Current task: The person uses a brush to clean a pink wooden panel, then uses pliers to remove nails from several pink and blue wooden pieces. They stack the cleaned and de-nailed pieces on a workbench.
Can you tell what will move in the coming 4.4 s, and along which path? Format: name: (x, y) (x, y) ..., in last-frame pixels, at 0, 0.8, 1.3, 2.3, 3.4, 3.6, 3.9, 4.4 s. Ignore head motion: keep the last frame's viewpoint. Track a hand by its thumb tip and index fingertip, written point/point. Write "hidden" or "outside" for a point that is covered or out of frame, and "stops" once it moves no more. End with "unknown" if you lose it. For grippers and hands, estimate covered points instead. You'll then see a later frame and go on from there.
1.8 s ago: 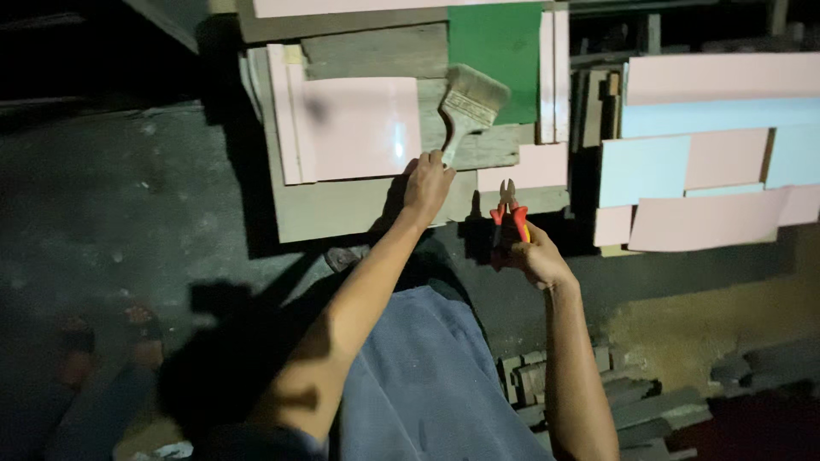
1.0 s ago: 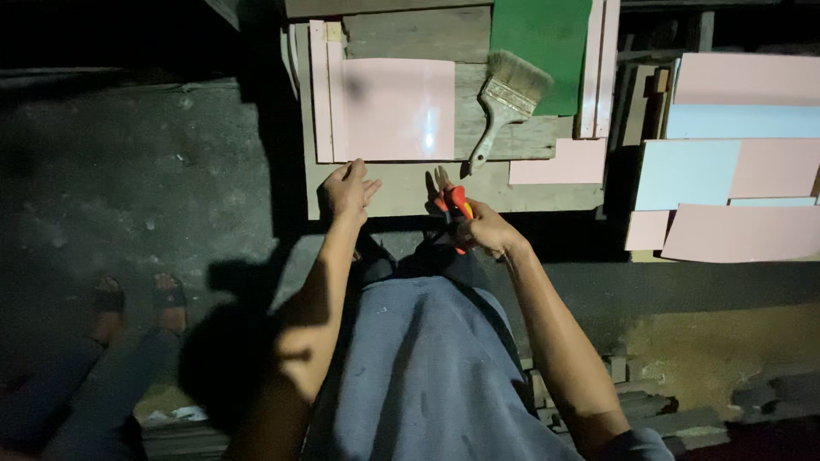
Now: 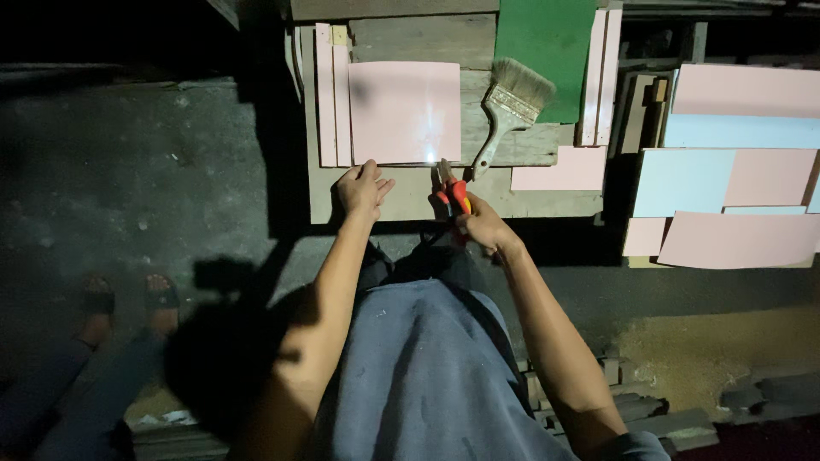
red-handled pliers: (455, 196) (467, 231) (498, 256) (668, 280) (819, 230) outside outside outside
large square pink sheet: (406, 113) (416, 142) (464, 161) (656, 200) (784, 179) (794, 175) (819, 169) outside
left hand: (373, 160)/(373, 164) (381, 201)/(382, 203) (399, 209)/(399, 198) (596, 250)/(591, 239) (752, 226)/(734, 196) (746, 185)/(727, 182) (758, 188)/(749, 188) (767, 183)/(758, 169)
right hand: (459, 221)/(453, 191) (463, 251)/(464, 223) (487, 273)/(495, 247) (661, 298)/(670, 274) outside/(813, 228) outside outside outside

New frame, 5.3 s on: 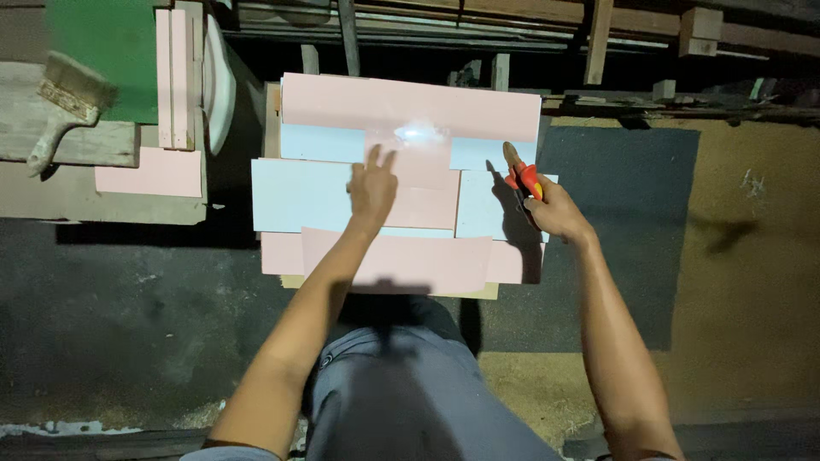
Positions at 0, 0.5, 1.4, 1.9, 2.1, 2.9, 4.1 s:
red-handled pliers: (523, 177) (517, 184) (519, 192) (399, 231) (322, 251) (230, 256) (214, 233)
left hand: (388, 181)/(388, 155) (413, 191)/(422, 160) (388, 190)/(382, 166) (234, 234)/(232, 222) (155, 252)/(153, 241) (146, 215)/(123, 188) (133, 190)/(123, 179)
right hand: (531, 207)/(526, 179) (524, 214)/(520, 185) (519, 220)/(513, 193) (399, 256)/(391, 229) (314, 273)/(315, 245) (234, 283)/(232, 264) (219, 260)/(228, 243)

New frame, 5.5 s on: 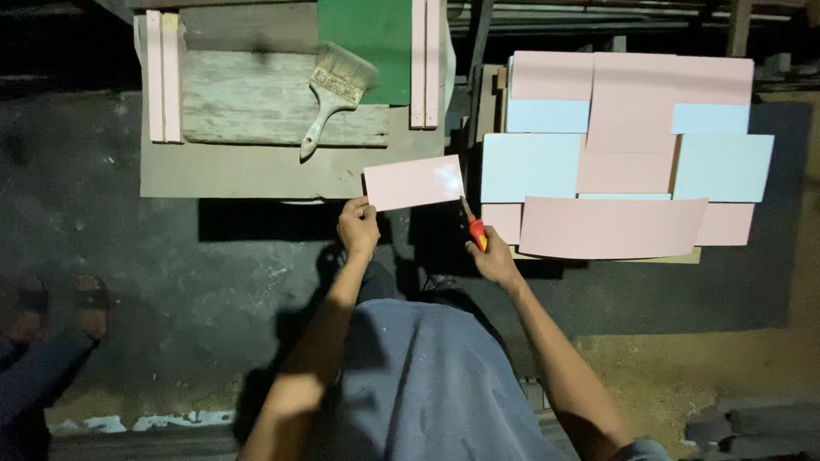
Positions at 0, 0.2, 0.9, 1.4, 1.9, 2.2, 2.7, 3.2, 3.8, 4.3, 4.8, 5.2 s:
red-handled pliers: (475, 227) (488, 236) (521, 267) (533, 305) (641, 312) (691, 303) (727, 278) (755, 225) (751, 145) (764, 145) (743, 179) (741, 170)
small rectangular pink sheet: (413, 183) (426, 189) (467, 221) (497, 259) (619, 273) (681, 264) (719, 232) (733, 197) (731, 162) (726, 162) (745, 156) (736, 157)
left hand: (372, 207)/(367, 200) (381, 213)/(377, 207) (416, 240)/(410, 229) (440, 268)/(435, 256) (556, 285)/(548, 272) (617, 279)/(606, 267) (656, 246)/(645, 231) (689, 221)/(675, 187) (684, 193)/(672, 195) (677, 193)/(667, 197) (706, 176)/(685, 150) (695, 176)/(685, 147)
right hand: (469, 244)/(479, 231) (480, 250)/(490, 240) (512, 283)/(523, 272) (523, 319)/(534, 309) (631, 326)/(642, 313) (684, 317)/(692, 304) (720, 291)/(728, 280) (750, 237)/(756, 226) (755, 161)/(759, 145) (761, 158)/(755, 143) (738, 188)/(729, 177) (737, 179)/(730, 165)

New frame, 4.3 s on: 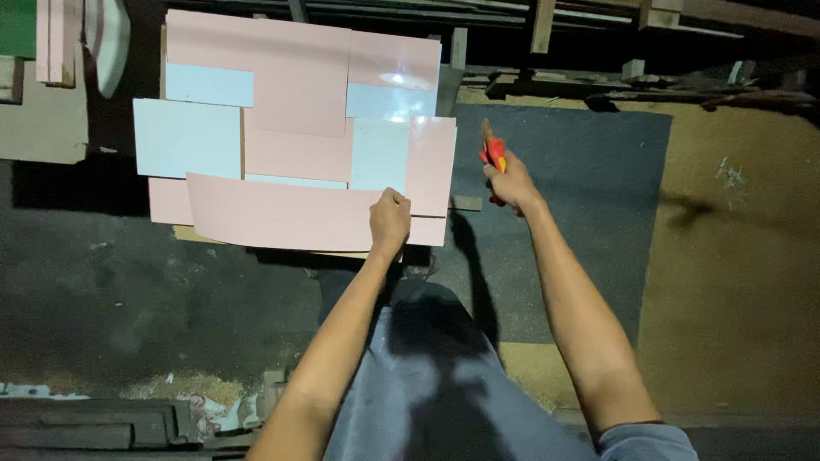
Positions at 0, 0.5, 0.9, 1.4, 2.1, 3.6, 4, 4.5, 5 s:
red-handled pliers: (493, 152) (478, 188) (472, 178) (468, 174) (496, 181) (156, 271) (41, 244) outside outside
left hand: (404, 198)/(400, 202) (422, 182)/(400, 152) (418, 182)/(405, 148) (419, 182)/(407, 148) (381, 177)/(367, 160) (33, 242)/(23, 231) outside outside outside
right hand: (485, 166)/(492, 150) (468, 197)/(469, 185) (462, 188)/(467, 172) (458, 184)/(460, 172) (485, 189)/(486, 176) (147, 282)/(161, 272) (27, 253)/(48, 240) outside outside

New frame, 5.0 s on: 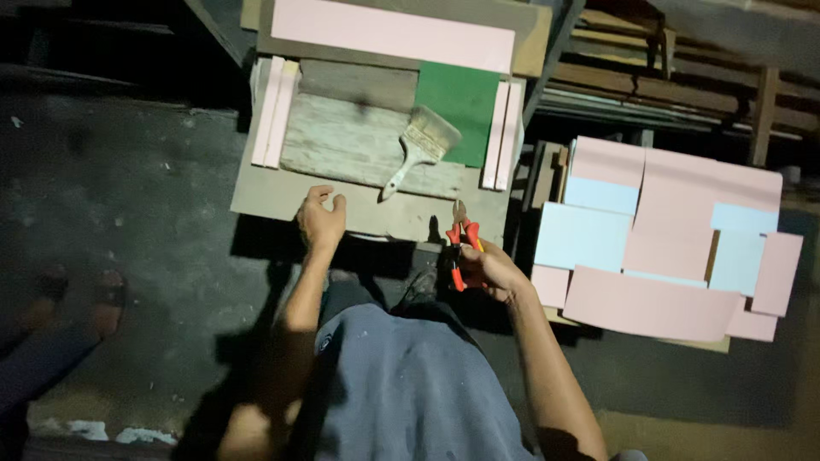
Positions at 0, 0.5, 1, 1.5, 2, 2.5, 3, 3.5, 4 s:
red-handled pliers: (463, 238) (416, 210) (371, 179) (393, 125) (399, 132) (395, 130) (403, 143) (443, 195) (532, 269)
pair of narrow pink wooden strips: (274, 113) (282, 97) (281, 110) (289, 98) (294, 107) (297, 108) (315, 113) (365, 145) (466, 211)
left hand: (337, 197)/(326, 190) (301, 157)/(270, 134) (289, 160)/(275, 146) (269, 149)/(268, 117) (263, 141)/(270, 108) (263, 136)/(274, 102) (275, 137)/(286, 103) (321, 155)/(338, 123) (414, 210)/(437, 183)
right hand: (462, 246)/(454, 241) (415, 220)/(411, 214) (369, 191)/(371, 182) (398, 147)/(388, 131) (411, 151)/(401, 132) (405, 151)/(404, 130) (416, 161)/(415, 146) (451, 219)/(451, 192) (537, 297)/(531, 267)

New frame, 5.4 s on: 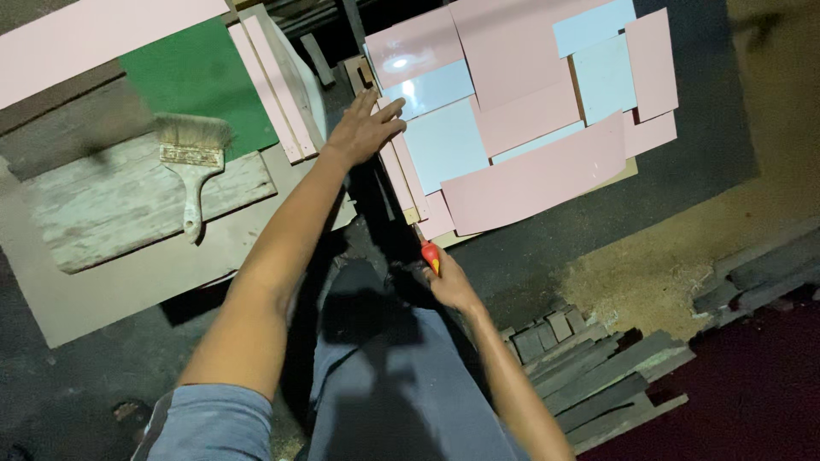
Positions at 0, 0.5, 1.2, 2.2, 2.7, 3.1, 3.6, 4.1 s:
red-handled pliers: (429, 254) (467, 234) (440, 173) (441, 176) (443, 177) (453, 176) (420, 180) (360, 200)
left hand: (390, 135)/(399, 125) (396, 173)/(376, 160) (404, 165)/(388, 150) (405, 165)/(389, 153) (407, 166)/(390, 154) (375, 165)/(357, 161) (300, 152)/(277, 150) (314, 151)/(298, 151)
right hand: (425, 270)/(431, 242) (467, 255)/(468, 232) (441, 192)/(440, 174) (440, 194)/(440, 178) (444, 195)/(443, 179) (452, 190)/(449, 174) (419, 199)/(418, 178) (354, 211)/(357, 195)

